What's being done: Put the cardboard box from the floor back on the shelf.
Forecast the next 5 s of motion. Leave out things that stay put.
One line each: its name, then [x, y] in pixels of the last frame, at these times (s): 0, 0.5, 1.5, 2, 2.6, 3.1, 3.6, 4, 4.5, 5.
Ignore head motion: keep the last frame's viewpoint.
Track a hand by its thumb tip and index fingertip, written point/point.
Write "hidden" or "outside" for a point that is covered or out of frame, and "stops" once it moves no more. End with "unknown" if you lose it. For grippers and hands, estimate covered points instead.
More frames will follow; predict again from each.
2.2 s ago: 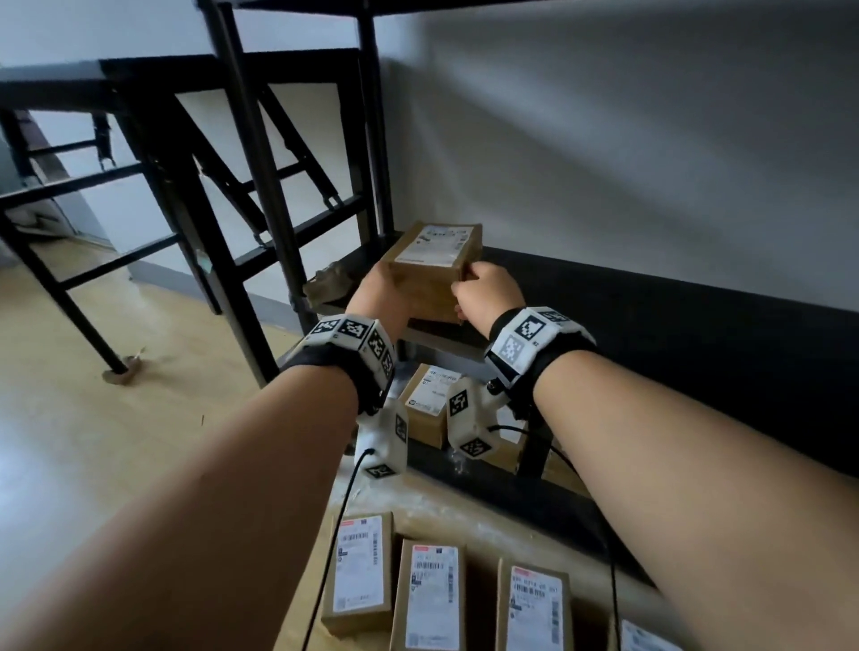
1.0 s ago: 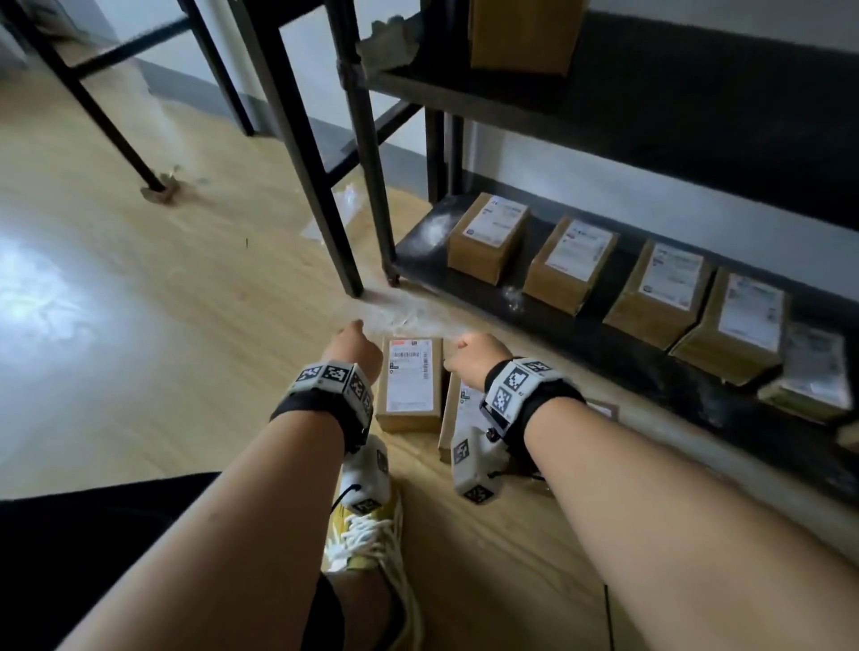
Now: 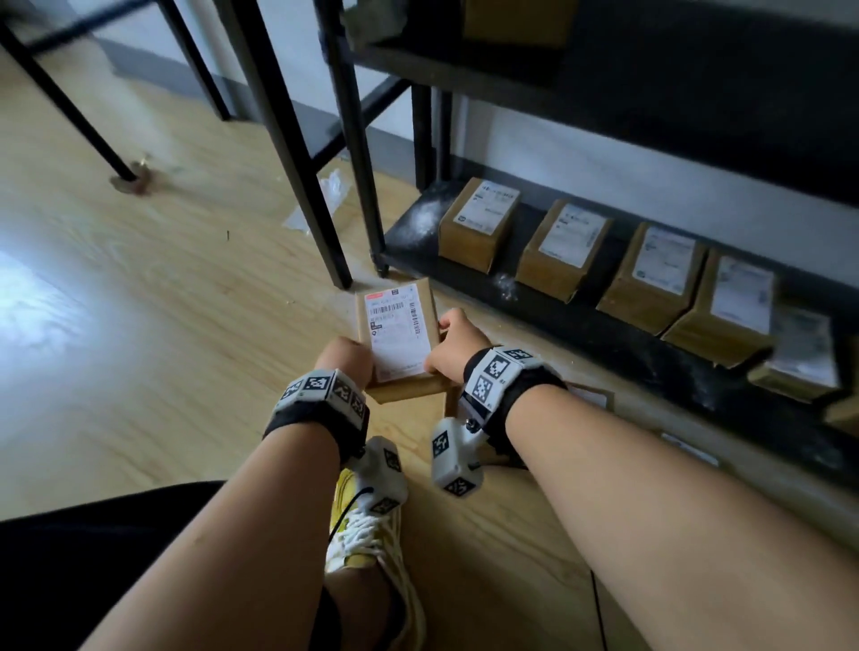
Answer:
cardboard box with white label: [400, 337] [476, 166] outside outside stops
cardboard box with white label: [476, 398] [476, 398] [476, 398] [476, 398] [481, 403] [484, 397] [559, 327] [729, 207] outside outside
left hand: [362, 355]/[363, 357] [435, 227]/[421, 210] [631, 14]/outside [544, 109]/[553, 72] [462, 390]/[445, 369] [460, 414]/[457, 420] [523, 359]/[521, 346] [673, 267]/[664, 252] outside [828, 11]/outside
right hand: [427, 365]/[438, 324] [551, 221]/[549, 129] outside [726, 67]/[730, 15] [520, 402]/[523, 388] [514, 430]/[521, 428] [600, 387]/[624, 354] [740, 293]/[811, 256] outside outside

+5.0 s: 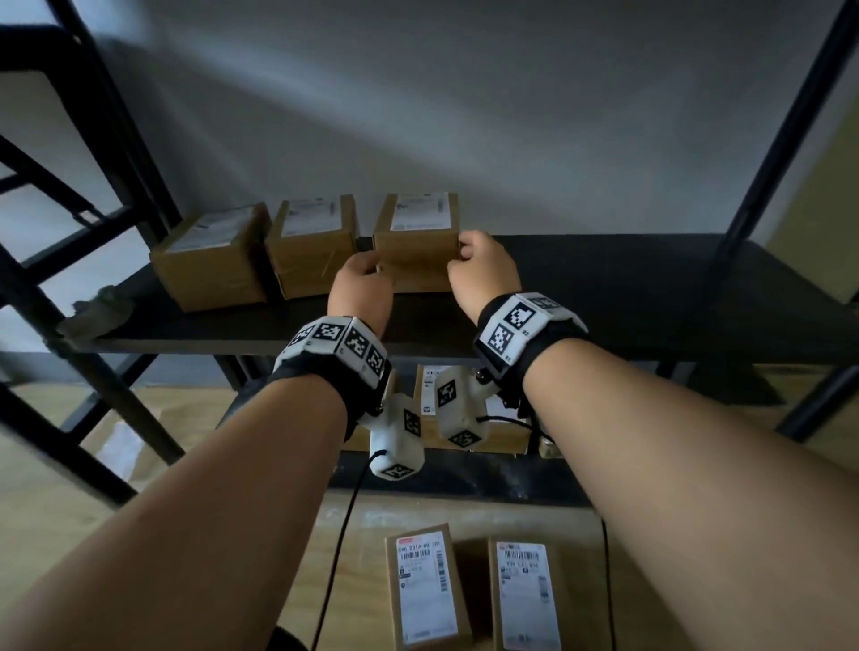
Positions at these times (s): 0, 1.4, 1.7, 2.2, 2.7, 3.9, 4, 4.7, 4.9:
cardboard box with white label: [427, 588] [426, 582] [445, 538] [537, 447] [596, 295] [531, 243] stops
left hand: [382, 275]/[380, 246] [402, 613]/[403, 608] [421, 563]/[414, 561] [508, 495]/[510, 486] [556, 346]/[545, 319] [523, 392]/[544, 389] [527, 441]/[543, 437] [496, 615]/[488, 622] [511, 622]/[506, 611]
right hand: [461, 260]/[460, 231] [447, 617]/[461, 607] [464, 584]/[486, 553] [565, 500]/[605, 466] [633, 344]/[646, 328] [626, 401]/[624, 369] [613, 456]/[613, 426] [557, 629]/[562, 636] [560, 644]/[561, 643]

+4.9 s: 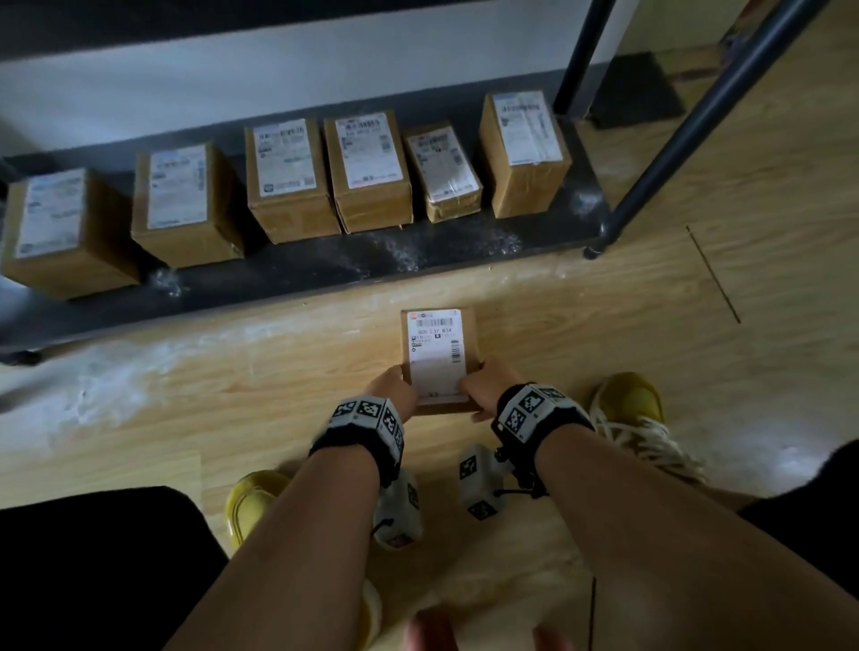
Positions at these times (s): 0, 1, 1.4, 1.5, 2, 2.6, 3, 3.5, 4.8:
cardboard box with white label: [439, 357] outside outside outside outside outside outside outside hidden
cardboard box with white label: [523, 152] [523, 152] [523, 152] [523, 152] [523, 152] [523, 152] [523, 152] [529, 139] [527, 328]
left hand: [411, 384]/[408, 375] [697, 21]/outside outside outside outside [573, 72]/[540, 69] [531, 156]/[502, 153] [522, 156]/[523, 158] [502, 356]/[505, 362]
right hand: [457, 388]/[460, 386] outside outside outside outside [651, 122]/[646, 106] [597, 172]/[598, 157] [561, 154]/[555, 167] [548, 346]/[555, 340]

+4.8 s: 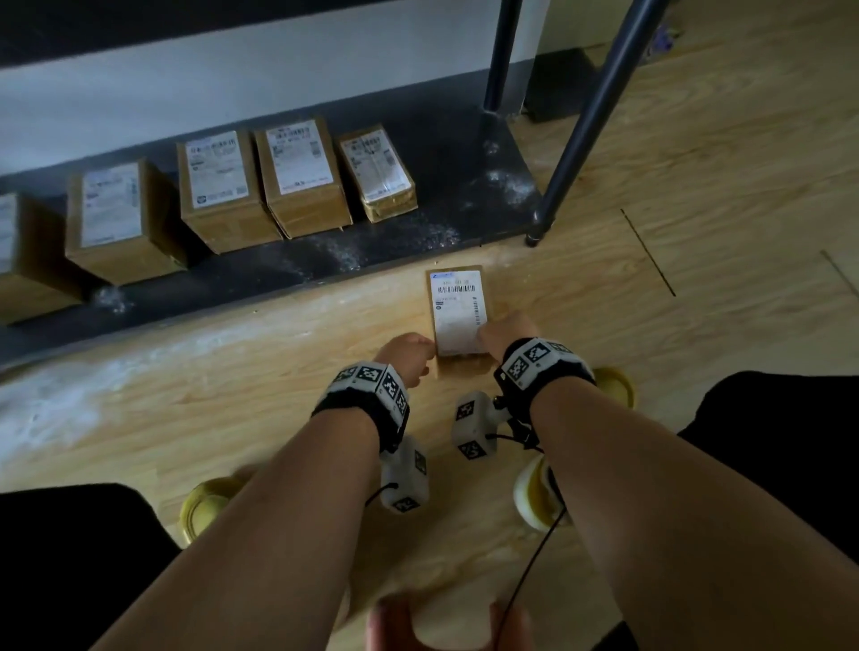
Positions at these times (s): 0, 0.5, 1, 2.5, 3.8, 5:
cardboard box with white label: [302, 174] [302, 174] [302, 174] [302, 174] [307, 189] [244, 372]
small taped cardboard box: [377, 172] [377, 172] [374, 166] [363, 353] [350, 355] [350, 355]
left hand: [437, 344]/[442, 349] [390, 241]/[378, 225] [367, 202]/[358, 205] [345, 374]/[344, 371] [272, 210]/[280, 213] [214, 390]/[225, 393]
right hand: [483, 331]/[493, 326] [440, 239]/[453, 229] [402, 183]/[410, 171] [388, 368]/[394, 367] [313, 177]/[333, 194] [270, 365]/[275, 376]

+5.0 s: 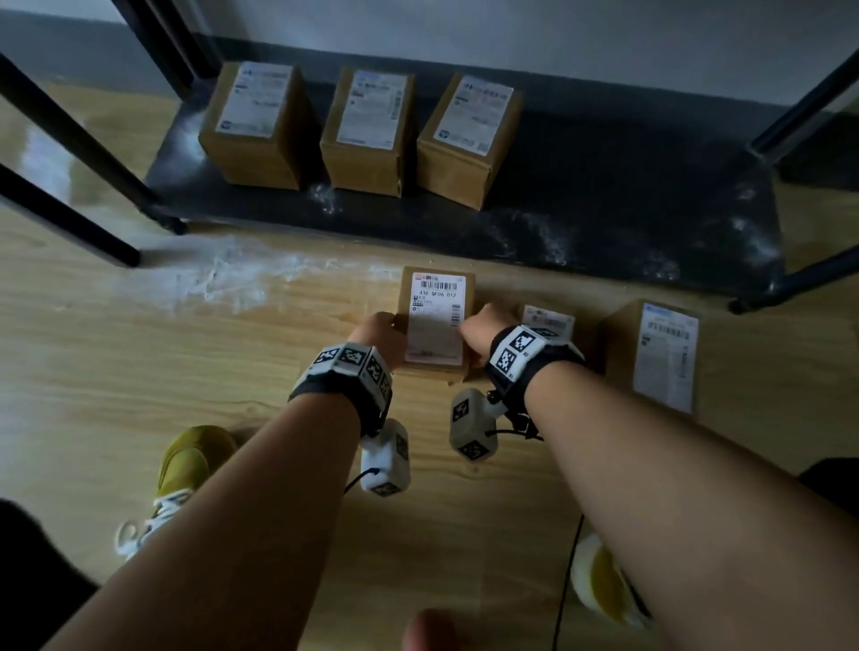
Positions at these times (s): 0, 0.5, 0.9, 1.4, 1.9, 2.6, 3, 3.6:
cardboard box with white label: [468, 137] [468, 137] [468, 137] [475, 130] [471, 161] [279, 277] [294, 331] [274, 311]
cardboard box with white label: [435, 321] [410, 331] [405, 321] stops
left hand: [402, 326]/[403, 332] [377, 328]/[380, 326] [410, 182]/[412, 171] [439, 149]/[431, 141] [428, 183]/[421, 174] [235, 312]/[247, 284] [261, 341]/[274, 327] [314, 198]/[307, 184]
right hand: [460, 325]/[462, 338] [440, 325]/[442, 339] [485, 193]/[497, 193] [490, 135]/[489, 184] [506, 126]/[511, 184] [288, 282]/[331, 291] [325, 332]/[339, 347] [386, 183]/[405, 179]

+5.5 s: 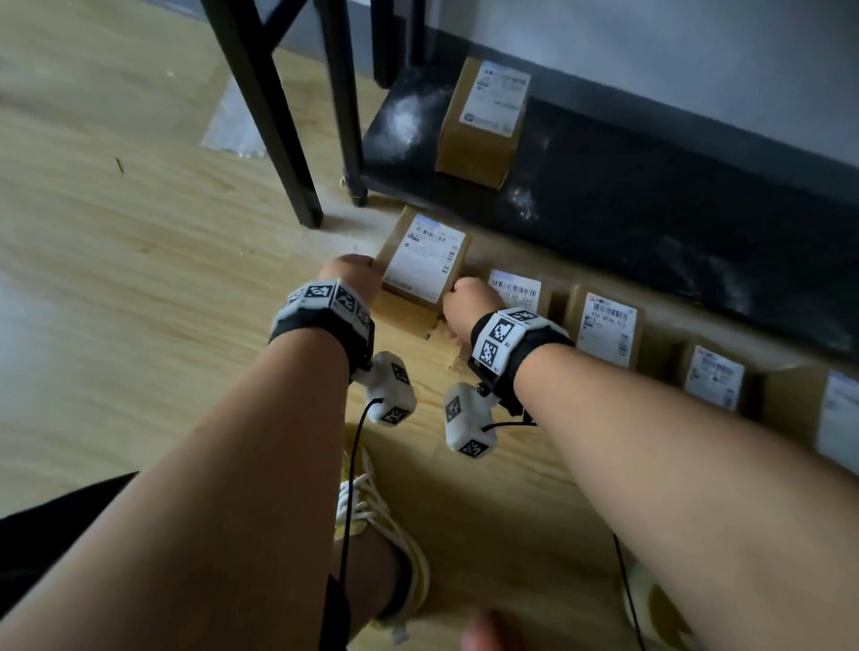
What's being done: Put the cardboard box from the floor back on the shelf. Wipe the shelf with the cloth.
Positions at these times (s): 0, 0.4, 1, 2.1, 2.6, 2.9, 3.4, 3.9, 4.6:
cardboard box with white label: [485, 119] [485, 119] [485, 119] [416, 161] [329, 239] [337, 266] [357, 272] stops
cardboard box with white label: [420, 270] [423, 290] stops
left hand: [372, 279]/[372, 266] [386, 283]/[374, 287] [454, 157]/[463, 153] [370, 179]/[374, 170] [282, 252]/[285, 242] [300, 273]/[293, 265] [350, 216]/[336, 190] outside outside
right hand: [448, 296]/[443, 306] [464, 290]/[458, 301] [516, 157]/[519, 166] [448, 196]/[448, 186] [362, 271]/[362, 276] [359, 277]/[373, 288] [414, 233]/[413, 238] [534, 8]/outside outside

